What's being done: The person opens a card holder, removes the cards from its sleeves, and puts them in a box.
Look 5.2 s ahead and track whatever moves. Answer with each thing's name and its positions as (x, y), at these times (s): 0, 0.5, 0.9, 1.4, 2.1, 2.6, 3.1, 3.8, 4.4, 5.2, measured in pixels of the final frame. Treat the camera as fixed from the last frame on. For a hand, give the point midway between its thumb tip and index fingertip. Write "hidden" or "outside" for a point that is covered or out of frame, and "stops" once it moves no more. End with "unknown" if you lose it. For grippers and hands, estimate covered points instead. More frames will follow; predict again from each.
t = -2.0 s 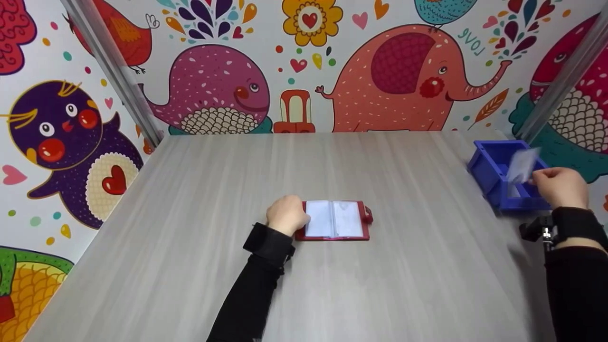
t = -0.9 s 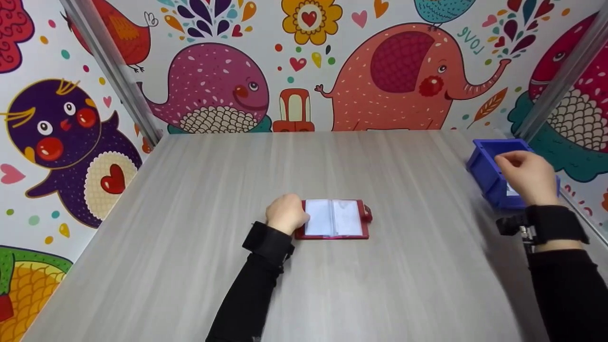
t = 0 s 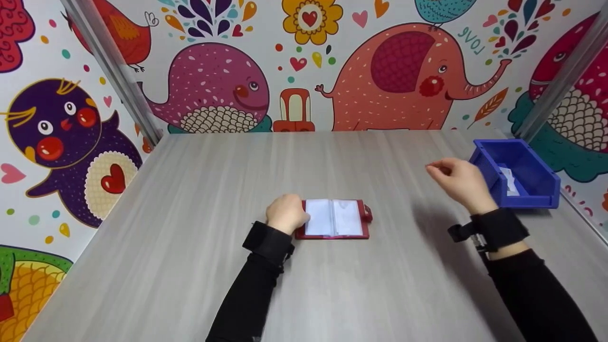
right hand: (427, 172) (391, 187) (371, 199) (356, 210) (356, 209) (356, 211) (356, 214) (356, 219) (352, 221) (351, 221)

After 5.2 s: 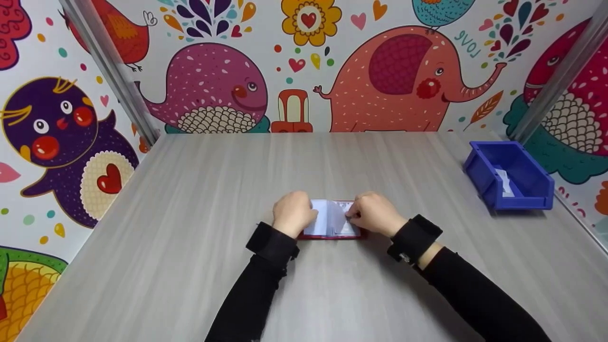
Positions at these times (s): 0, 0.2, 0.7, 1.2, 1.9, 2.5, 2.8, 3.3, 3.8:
left hand: (309, 218) (322, 218) (334, 222) (341, 231) (335, 231) (331, 228) (331, 227) (325, 222) (317, 223)

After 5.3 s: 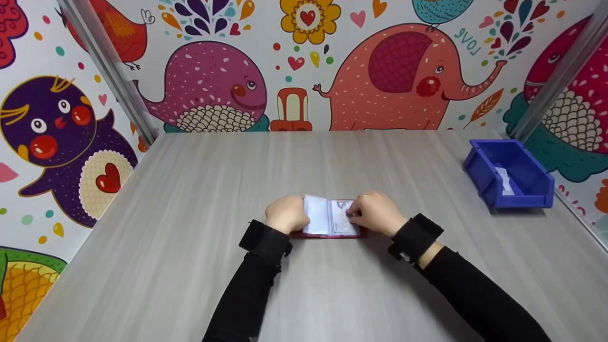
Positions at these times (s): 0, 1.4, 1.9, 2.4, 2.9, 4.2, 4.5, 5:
left hand: (300, 223) (300, 224) (300, 222) (301, 222) (301, 222) (301, 222) (301, 221) (316, 219)

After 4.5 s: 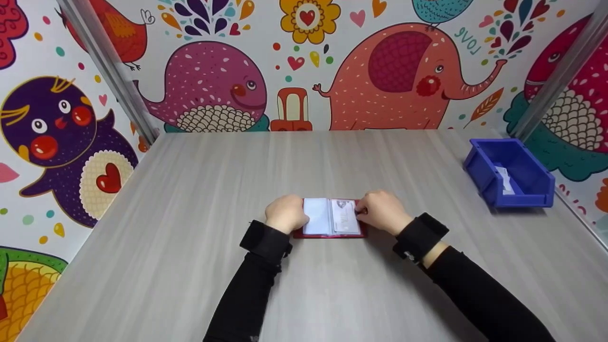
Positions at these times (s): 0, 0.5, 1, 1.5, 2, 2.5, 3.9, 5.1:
white printed card: (344, 216) (344, 216) (344, 216) (344, 216) (345, 216) (345, 217) (332, 213) (320, 197)
left hand: (301, 221) (316, 219) (323, 223) (323, 226) (328, 230) (330, 231) (313, 225) (294, 211)

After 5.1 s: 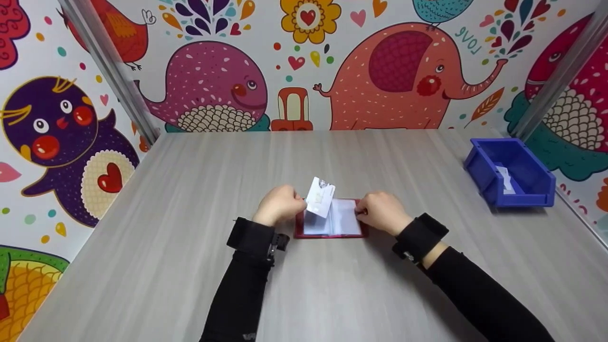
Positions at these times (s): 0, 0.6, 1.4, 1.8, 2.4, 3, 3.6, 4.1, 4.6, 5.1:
white printed card: (320, 197) (321, 192) (328, 190) (333, 191) (335, 192) (338, 193) (350, 186) (388, 172) (430, 163) (468, 157)
left hand: (295, 210) (293, 206) (298, 206) (305, 208) (312, 211) (320, 216) (316, 215) (300, 217) stops
right hand: (358, 220) (355, 216) (343, 214) (341, 216) (345, 216) (350, 212) (364, 206) (399, 193) (438, 182) (475, 177)

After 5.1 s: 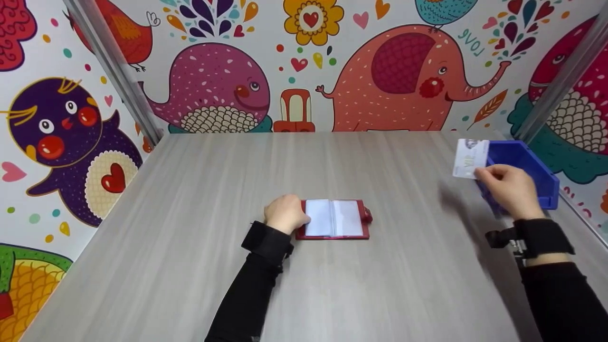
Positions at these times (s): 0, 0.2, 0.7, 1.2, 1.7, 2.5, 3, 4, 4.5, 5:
white printed card: (470, 159) (484, 158) (512, 158) (530, 163) (524, 168) (510, 178) stops
right hand: (477, 179) (492, 179) (518, 178) (541, 180) (542, 185) (519, 172) (485, 168) (411, 182) (381, 201) (368, 217)

